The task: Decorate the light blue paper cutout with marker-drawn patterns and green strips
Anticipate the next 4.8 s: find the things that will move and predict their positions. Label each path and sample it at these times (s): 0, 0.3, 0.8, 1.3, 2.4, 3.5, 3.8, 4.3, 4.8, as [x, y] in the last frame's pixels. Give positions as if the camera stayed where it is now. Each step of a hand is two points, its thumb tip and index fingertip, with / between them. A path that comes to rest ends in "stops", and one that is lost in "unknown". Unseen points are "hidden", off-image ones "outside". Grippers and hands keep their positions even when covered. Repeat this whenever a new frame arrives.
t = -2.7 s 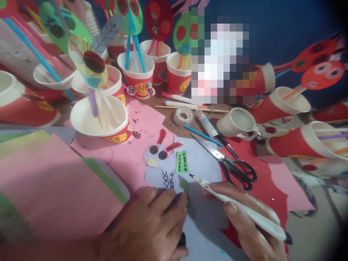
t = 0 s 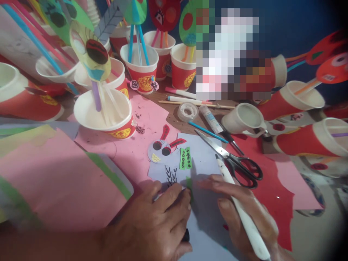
white marker with black tip: [243, 212] [231, 215] [219, 215] [219, 216] [219, 214] [220, 215] [219, 214] [257, 215] [244, 207]
black marker cap: [186, 235] [186, 235] [188, 255] [164, 220] [161, 219] [186, 224] [186, 223] [187, 226] [187, 229]
left hand: [195, 244]/[188, 212] [195, 244]/[188, 212] [200, 259]/[193, 222] [172, 221]/[167, 206] [168, 219]/[166, 210] [196, 230]/[191, 206] [196, 227]/[189, 206] [197, 230]/[189, 210] [196, 232]/[189, 207]
right hand: [219, 199]/[212, 188] [211, 199]/[201, 194] [209, 202]/[194, 196] [212, 201]/[195, 200] [210, 200]/[196, 199] [210, 203]/[195, 197] [209, 202]/[195, 196] [245, 214]/[216, 185] [228, 200]/[222, 192]

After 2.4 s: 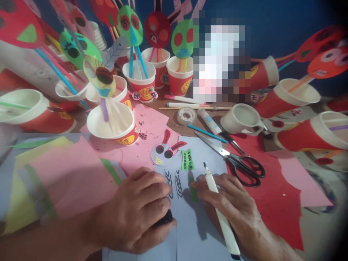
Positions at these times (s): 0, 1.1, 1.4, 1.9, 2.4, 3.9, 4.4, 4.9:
white marker with black tip: [221, 211] [222, 212] [221, 211] [254, 209] [244, 203] [238, 205] stops
black marker cap: [166, 217] [191, 223] [191, 222] [192, 225] [192, 227] stops
left hand: [172, 217]/[171, 209] [200, 228]/[195, 205] [200, 226]/[193, 205] [201, 228]/[193, 209] [201, 230]/[193, 206] [200, 234]/[194, 208] [199, 232]/[194, 207] [198, 232]/[194, 206]
right hand: [213, 198]/[198, 197] [212, 202]/[197, 196] [211, 200]/[198, 195] [243, 209]/[215, 183] [228, 197]/[223, 190] [216, 195]/[217, 193] stops

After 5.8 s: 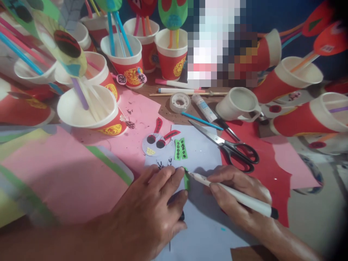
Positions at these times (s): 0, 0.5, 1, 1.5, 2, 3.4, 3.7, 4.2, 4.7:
white marker with black tip: [234, 194] [238, 200] [240, 203] [240, 200] [240, 201] [239, 200] [242, 186] [242, 189] [238, 193]
right hand: [210, 184]/[211, 183] [216, 187]/[216, 194] [217, 191]/[219, 201] [217, 189]/[218, 197] [216, 191]/[215, 197] [215, 189]/[215, 195] [222, 176]/[221, 175] [217, 180]/[218, 184] [214, 182]/[213, 186]

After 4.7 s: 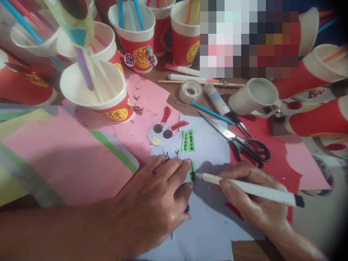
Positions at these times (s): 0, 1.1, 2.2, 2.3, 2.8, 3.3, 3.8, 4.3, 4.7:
white marker with black tip: [249, 188] [249, 187] [255, 181] [254, 180] [229, 191] [227, 189] [229, 188] [258, 191] [252, 189]
right hand: [222, 176]/[221, 180] [222, 172]/[220, 176] [226, 171]/[228, 171] [228, 170]/[227, 168] [216, 179]/[202, 176] [219, 179]/[202, 178] [214, 179]/[203, 174] [231, 182]/[220, 171] [224, 177]/[222, 174]

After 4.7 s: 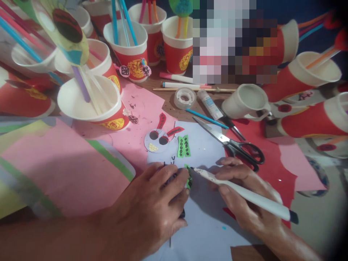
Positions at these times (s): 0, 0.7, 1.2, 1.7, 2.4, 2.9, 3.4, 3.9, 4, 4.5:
white marker with black tip: [246, 194] [241, 195] [241, 196] [238, 194] [241, 196] [243, 195] [238, 195] [245, 196] [249, 195] [249, 188]
left hand: [192, 217]/[186, 195] [192, 216]/[185, 197] [189, 217]/[180, 205] [190, 219]/[184, 196] [190, 219]/[186, 196] [190, 220]/[184, 201] [190, 221]/[185, 197] [191, 219]/[185, 196] [191, 219]/[186, 194] [190, 211]/[186, 197]
right hand: [219, 183]/[217, 179] [217, 185]/[214, 184] [216, 185]/[215, 184] [213, 184]/[211, 183] [215, 184]/[214, 183] [217, 185]/[214, 182] [213, 183]/[211, 181] [217, 186]/[216, 182] [222, 186]/[220, 181] [227, 183]/[228, 170]

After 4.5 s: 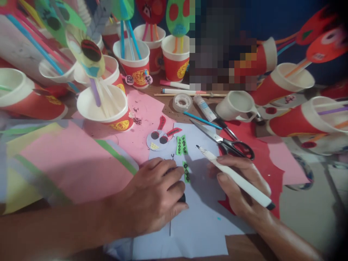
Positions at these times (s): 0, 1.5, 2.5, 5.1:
white marker with black tip: [236, 178] [186, 203] [210, 159] [200, 149]
narrow green paper strip: [186, 173] [186, 173] [186, 173] [178, 148]
black marker cap: [182, 199] [85, 95] hidden hidden
right hand: [218, 175]/[219, 163] [180, 199]/[161, 197] [201, 162]/[197, 162] [189, 151]/[183, 153]

